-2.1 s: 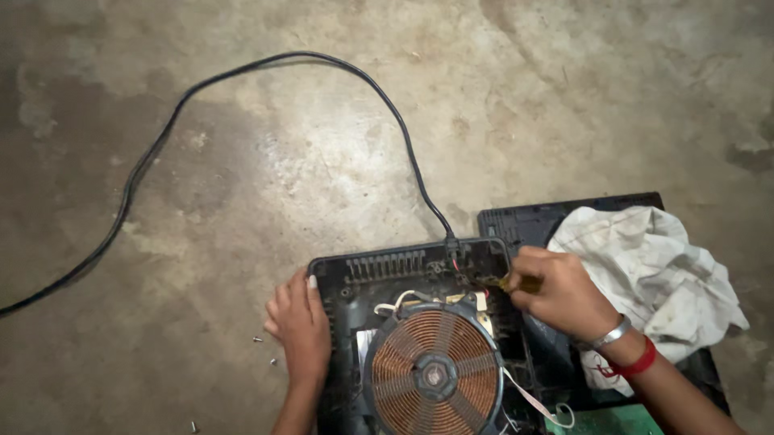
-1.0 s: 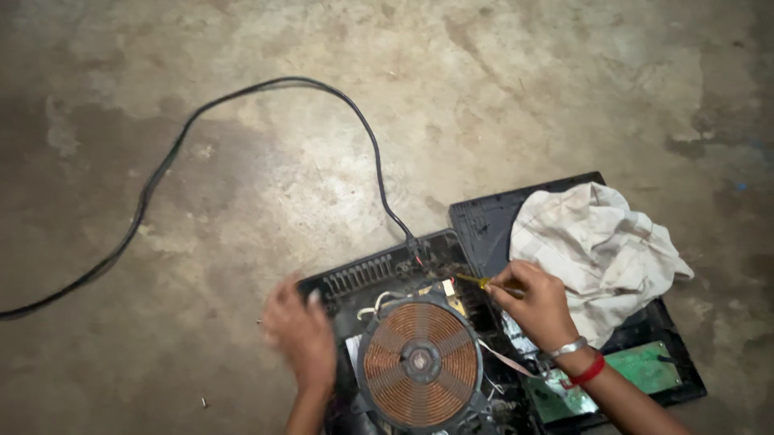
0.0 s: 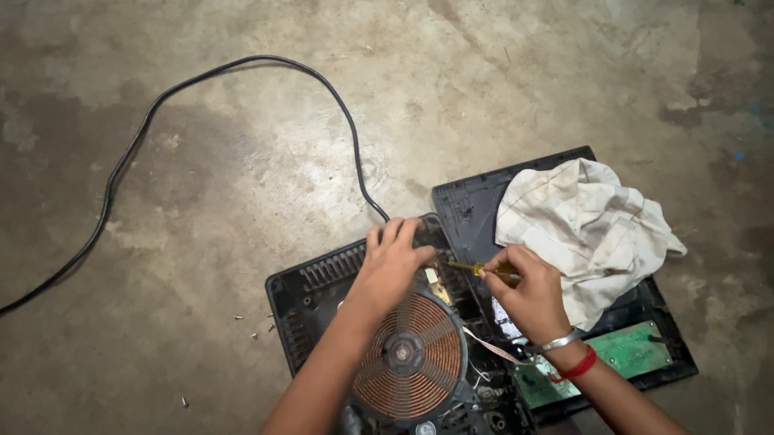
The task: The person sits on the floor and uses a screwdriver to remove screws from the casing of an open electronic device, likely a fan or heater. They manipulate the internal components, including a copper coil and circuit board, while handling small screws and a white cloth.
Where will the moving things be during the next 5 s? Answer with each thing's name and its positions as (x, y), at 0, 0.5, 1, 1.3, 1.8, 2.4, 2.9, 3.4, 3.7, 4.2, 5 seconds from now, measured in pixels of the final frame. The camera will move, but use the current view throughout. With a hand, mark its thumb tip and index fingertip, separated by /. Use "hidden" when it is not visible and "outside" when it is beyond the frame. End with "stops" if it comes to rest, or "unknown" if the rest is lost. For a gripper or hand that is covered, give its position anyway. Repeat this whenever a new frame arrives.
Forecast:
yellow screwdriver: (479, 269) (457, 251) (452, 229) (459, 229) (487, 233) (477, 261) (463, 288) (446, 293) (445, 289) (444, 280) (439, 288)
left hand: (408, 267)/(434, 257) (405, 273)/(429, 255) (409, 276)/(425, 254) (416, 265)/(429, 248) (425, 256)/(437, 243) (422, 266)/(429, 260) (423, 289)/(419, 263) (436, 296)/(420, 265) stops
right hand: (487, 272)/(496, 267) (463, 252)/(464, 243) (454, 223)/(454, 212) (465, 220)/(478, 206) (497, 228)/(509, 222) (480, 258)/(493, 251) (466, 297)/(477, 291) (450, 316)/(455, 306) (449, 311)/(453, 305) (456, 298)/(452, 289) (453, 318)/(442, 300)

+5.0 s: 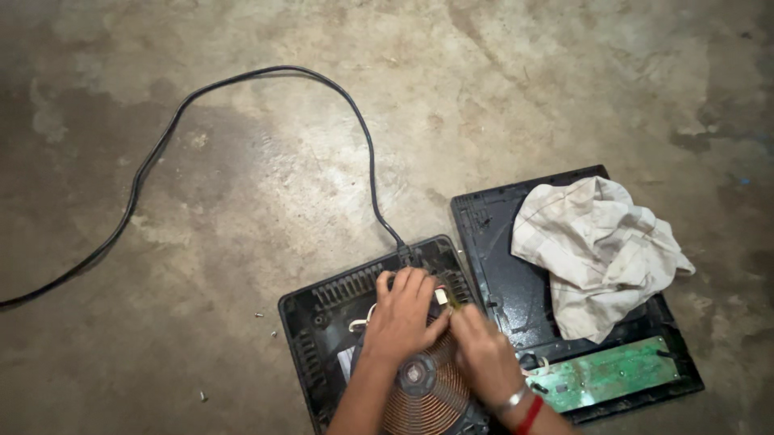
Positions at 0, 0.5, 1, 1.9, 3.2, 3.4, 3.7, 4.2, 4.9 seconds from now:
yellow screwdriver: (453, 303) (455, 284) (457, 280) (460, 274) (465, 262) (466, 260) hidden hidden hidden
right hand: (466, 335)/(456, 316) (468, 293)/(466, 288) (433, 298)/(427, 285) (466, 276)/(474, 264) (464, 261)/(468, 253) (463, 262)/(478, 248) (467, 270)/(471, 266) (475, 288)/(484, 282) (473, 299)/(469, 282)

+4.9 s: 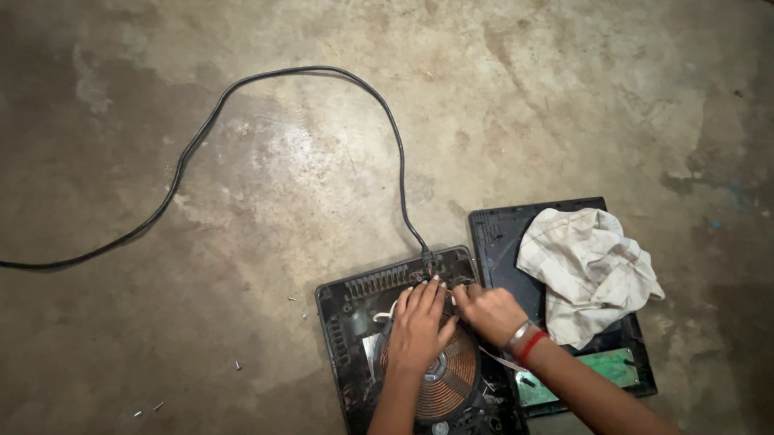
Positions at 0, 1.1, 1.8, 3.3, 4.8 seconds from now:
yellow screwdriver: hidden (469, 290) hidden (505, 288) (701, 262)
black induction cooktop base with copper coil: (418, 362) (418, 362) (418, 362) (448, 389) (535, 372)
left hand: (454, 320)/(440, 283) (458, 314)/(441, 283) (443, 315)/(440, 274) (425, 362)/(407, 340) (501, 333)/(491, 282)
right hand: (466, 304)/(464, 289) (471, 288)/(480, 286) (446, 289)/(447, 280) (488, 300)/(494, 300) (647, 255)/(663, 278)

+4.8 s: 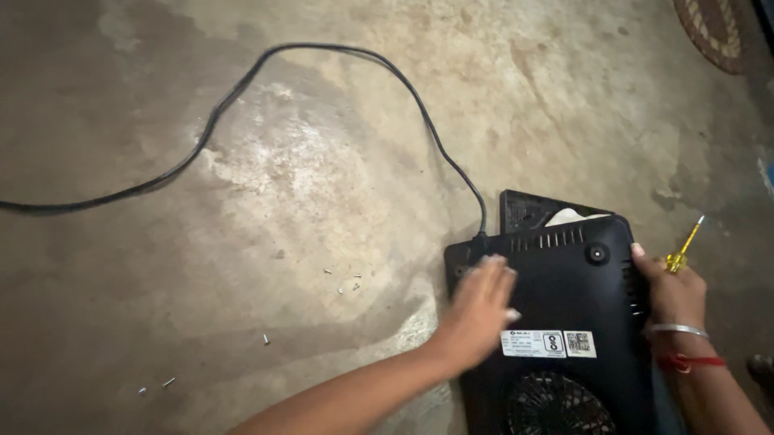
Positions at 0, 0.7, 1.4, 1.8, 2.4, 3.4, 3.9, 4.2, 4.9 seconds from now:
yellow screwdriver: (680, 255) (656, 259) (641, 222) (407, 216) (579, 284) (500, 275) (507, 278) (496, 260) (515, 246)
black induction cooktop base with copper coil: (554, 346) (540, 332) (552, 342) (441, 356) (428, 340) (424, 341) (419, 330) stops
left hand: (515, 316)/(507, 267) (438, 251)/(439, 252) (435, 262)/(434, 267) (386, 266)/(390, 260) (373, 271)/(372, 253) (351, 292)/(332, 297) (489, 350)/(489, 300) (481, 357)/(487, 310) (476, 360)/(486, 309)
right hand: (635, 250)/(649, 270) (621, 262)/(630, 269) (585, 253)/(611, 241) (396, 246)/(419, 233) (553, 296)/(564, 287) (491, 294)/(507, 285) (511, 284)/(520, 283) (504, 268)/(498, 258) (521, 249)/(520, 242)

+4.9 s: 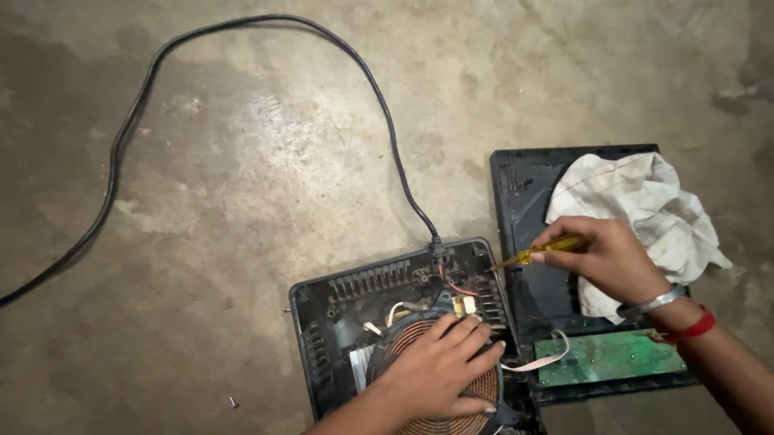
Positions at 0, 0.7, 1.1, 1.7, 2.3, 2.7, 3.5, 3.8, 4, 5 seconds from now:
yellow screwdriver: (532, 253) (500, 261) (493, 284) (506, 273) (516, 267) (520, 266) (526, 264) (492, 254) (507, 240) (506, 216)
left hand: (487, 412)/(497, 345) (476, 400)/(485, 335) (470, 394)/(491, 324) (385, 349)/(337, 247) (386, 351)/(338, 249) (386, 349)/(338, 247) (384, 345)/(334, 247) (382, 348)/(332, 248) (384, 348)/(333, 248) (375, 347)/(324, 251)
right hand: (539, 258)/(539, 246) (505, 256)/(501, 248) (501, 292)/(496, 281) (509, 274)/(512, 268) (521, 272)/(523, 266) (521, 273)/(508, 266) (528, 268)/(540, 257) (496, 263)/(498, 248) (507, 248)/(509, 237) (511, 210)/(519, 217)

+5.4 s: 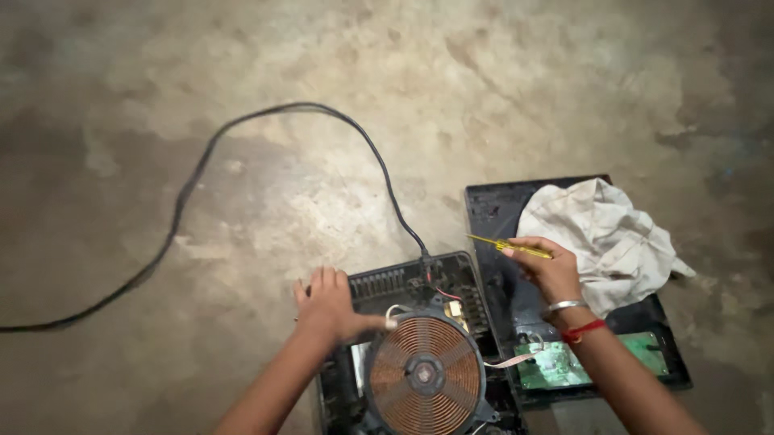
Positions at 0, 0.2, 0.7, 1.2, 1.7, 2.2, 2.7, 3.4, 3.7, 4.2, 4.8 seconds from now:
yellow screwdriver: (507, 247) (492, 247) (484, 250) (496, 256) (502, 266) (472, 273) (479, 255) (472, 275) (478, 250) (468, 259) (487, 273)
left hand: (390, 331)/(336, 267) (400, 321)/(348, 256) (412, 327)/(358, 247) (405, 327)/(348, 252) (396, 348)/(347, 258) (402, 352)/(350, 257) (402, 353)/(351, 258) (401, 357)/(353, 260) (403, 356)/(353, 260) (403, 351)/(355, 260) (422, 358)/(375, 265)
right hand: (508, 252)/(510, 242) (497, 255)/(499, 243) (493, 251)/(490, 246) (502, 256)/(500, 248) (508, 277)/(508, 273) (472, 278)/(476, 272) (488, 258)/(479, 253) (477, 291)/(475, 275) (485, 251)/(468, 247) (482, 283)/(470, 264) (502, 298)/(486, 270)

